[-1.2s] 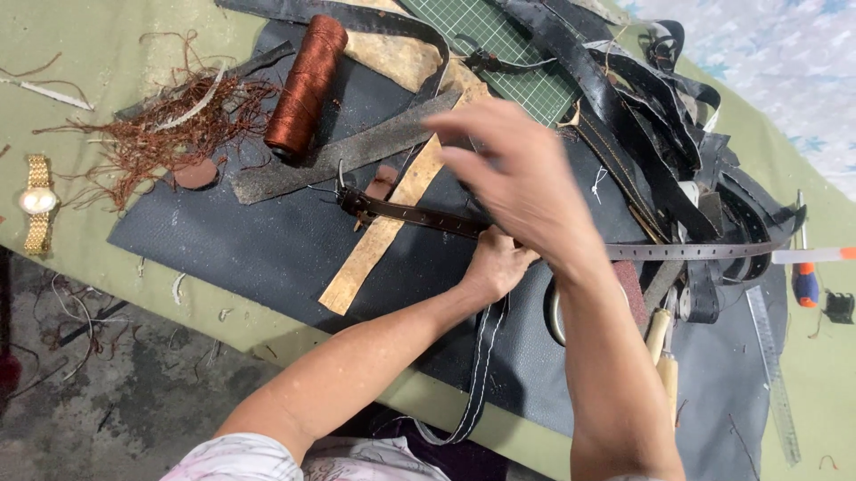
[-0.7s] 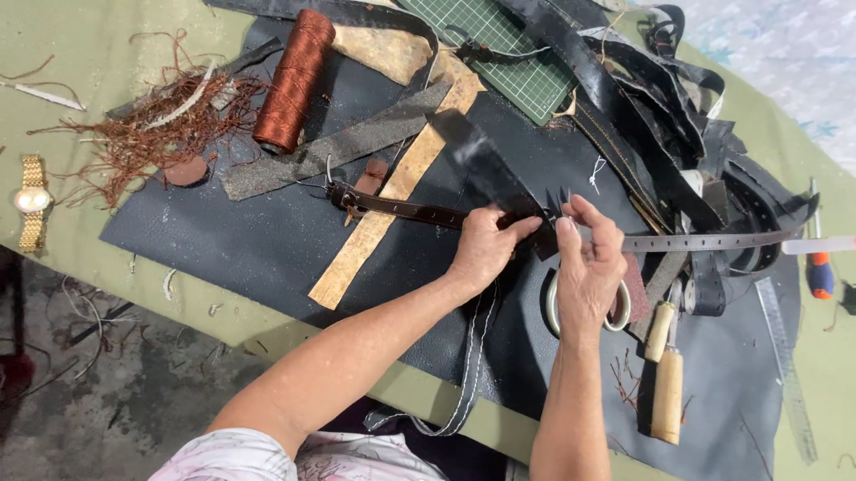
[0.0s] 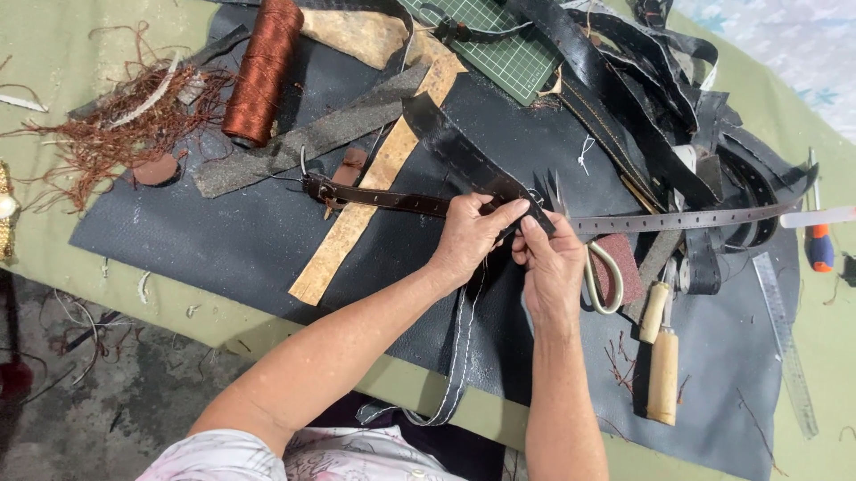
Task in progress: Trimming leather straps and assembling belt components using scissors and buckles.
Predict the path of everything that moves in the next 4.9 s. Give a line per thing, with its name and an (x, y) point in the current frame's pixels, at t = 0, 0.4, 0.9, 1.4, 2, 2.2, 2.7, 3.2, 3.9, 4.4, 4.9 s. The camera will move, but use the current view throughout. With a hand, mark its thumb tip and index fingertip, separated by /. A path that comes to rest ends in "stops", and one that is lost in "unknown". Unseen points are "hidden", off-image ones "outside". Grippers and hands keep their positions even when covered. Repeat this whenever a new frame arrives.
plain black leather strip with grey underside: (475, 163) (472, 183) (562, 208) (557, 257) (538, 251) (526, 249) (531, 246) (531, 248) (535, 250) (542, 234) (524, 202)
black strap with white stitching: (460, 347) (463, 343) (493, 332) (472, 339) (472, 335) (471, 336) (474, 337) (469, 338) (474, 338) (479, 333) (482, 333)
left hand: (525, 205)/(521, 201) (533, 223)/(533, 204) (550, 209)/(551, 204) (551, 238)/(552, 234) (540, 218)/(544, 213) (536, 214)/(538, 210) (545, 227)/(550, 222) (543, 231)/(546, 226) (546, 226)/(555, 215) (541, 212)/(541, 222) (520, 191)/(513, 197)
right hand: (527, 219)/(529, 215) (565, 215)/(569, 218) (643, 227)/(634, 222) (586, 222)/(580, 225) (573, 211)/(563, 201) (554, 218)/(558, 194) (566, 220)/(565, 219) (561, 217)/(559, 219) (561, 216)/(557, 228) (555, 218)/(561, 216) (530, 217)/(534, 216)

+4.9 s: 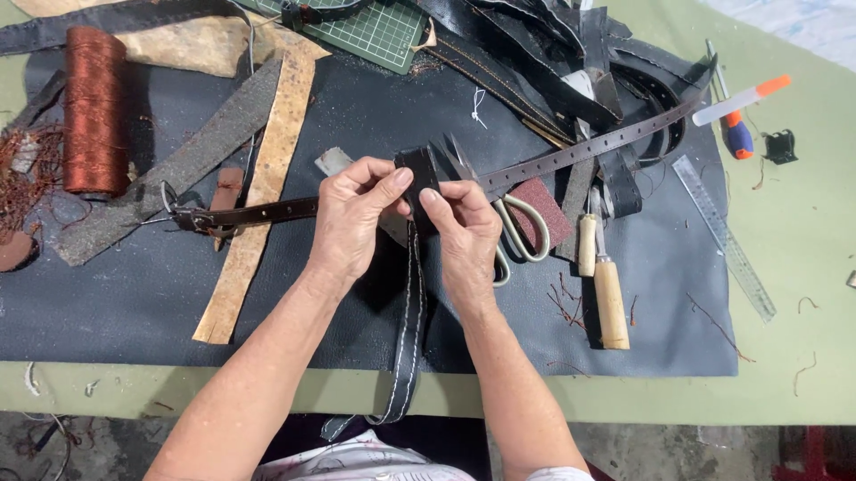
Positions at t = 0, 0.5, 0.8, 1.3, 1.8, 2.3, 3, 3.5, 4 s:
plain black leather strip with grey underside: (419, 180) (409, 190) (409, 195) (417, 190) (415, 197) (425, 198) (422, 174) (447, 167) (404, 169)
black strap with white stitching: (411, 325) (426, 330) (437, 329) (425, 327) (415, 324) (407, 317) (430, 319) (415, 314) (404, 327)
left hand: (408, 171)/(406, 179) (407, 178)/(403, 184) (414, 186)/(410, 192) (406, 175)/(407, 173) (414, 187)/(416, 172) (413, 185)/(419, 173) (415, 185)/(412, 150) (406, 164)/(396, 150) (398, 150)/(398, 160)
right hand: (429, 194)/(435, 191) (424, 194)/(425, 186) (421, 193)/(422, 185) (416, 198)/(430, 194) (428, 191)/(435, 194) (430, 193)/(438, 192) (430, 185)/(437, 181) (457, 175)/(461, 174) (473, 208)/(482, 185)

